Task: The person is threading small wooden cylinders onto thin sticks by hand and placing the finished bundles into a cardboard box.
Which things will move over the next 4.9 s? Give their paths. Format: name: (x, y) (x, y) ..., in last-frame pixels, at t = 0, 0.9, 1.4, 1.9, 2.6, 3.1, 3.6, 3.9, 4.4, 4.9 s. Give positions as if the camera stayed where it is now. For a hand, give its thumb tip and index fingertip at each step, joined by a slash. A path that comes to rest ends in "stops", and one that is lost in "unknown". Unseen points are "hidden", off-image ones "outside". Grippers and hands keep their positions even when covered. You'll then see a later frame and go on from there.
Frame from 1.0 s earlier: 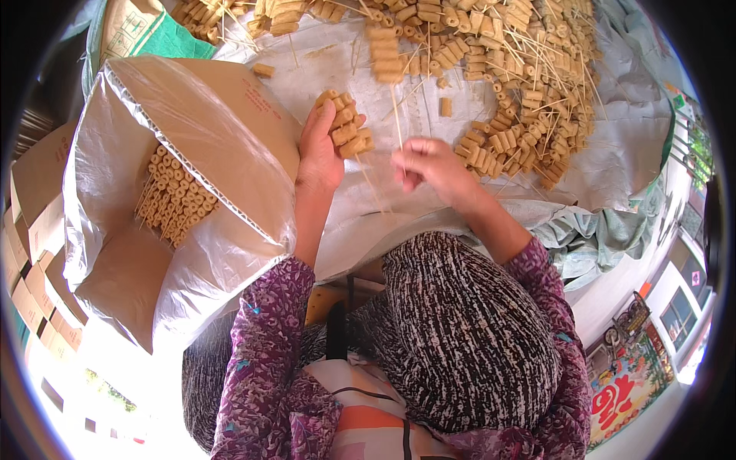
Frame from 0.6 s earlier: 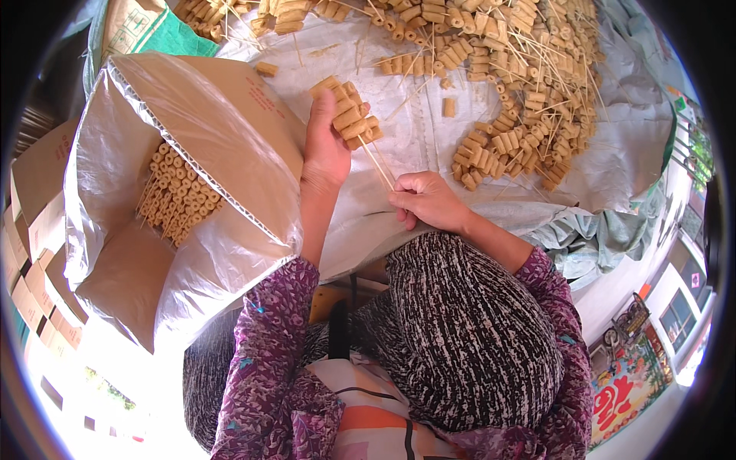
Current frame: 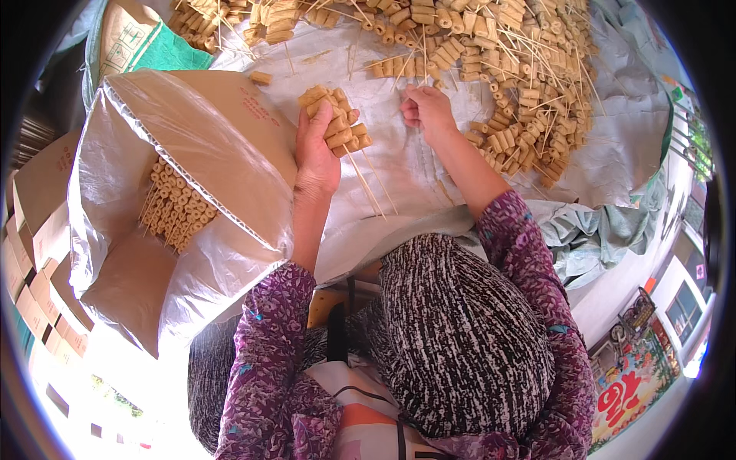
bundle of skewered tan cylinders: (337, 120) (336, 119) (346, 120) (347, 117) (350, 122) (389, 119) (342, 209) (37, 338) (239, 173) (253, 172)
left hand: (321, 100)/(333, 94) (321, 106)/(336, 97) (326, 108)/(343, 96) (315, 100)/(355, 87) (306, 98)/(351, 88) (389, 111)/(372, 67) (393, 296)/(316, 18) unknown
right hand: (406, 88)/(405, 101) (363, 150)/(375, 167) (391, 42)/(388, 27) (407, 121)/(401, 106) (351, 128)/(346, 119) (417, 83)/(401, 67) (415, 82)/(372, 76) (364, 130)/(347, 127) (365, 150)/(352, 147) (368, 158)/(356, 154)

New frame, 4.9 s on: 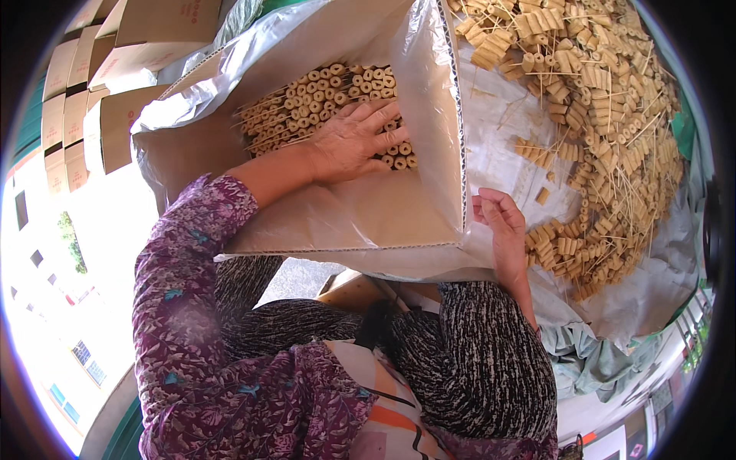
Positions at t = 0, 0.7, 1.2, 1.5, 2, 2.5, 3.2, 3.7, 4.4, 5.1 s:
bundle of skewered tan cylinders: (394, 147) (398, 144) (345, 150) stops
bundle of skewered tan cylinders: hidden hidden hidden hidden (517, 157) (489, 162) (495, 160) (504, 163) (488, 161) (487, 161)
left hand: (383, 165)/(409, 131) (384, 151)/(400, 121) (427, 317)/(465, 304) (466, 254)/(484, 245) (488, 146)/(483, 145) (486, 135)/(498, 144) (500, 143)/(503, 144) (506, 151)/(506, 138) (491, 140)/(497, 138) (487, 145)/(496, 139)
right hand: (488, 202)/(479, 192) (479, 202)/(470, 194) (551, 184)/(553, 166) (539, 166)/(536, 149) (486, 234)/(485, 215) (469, 249)/(464, 231) (508, 168)/(506, 160) (492, 183)/(503, 158) (494, 188)/(485, 179) (480, 194)/(489, 179)

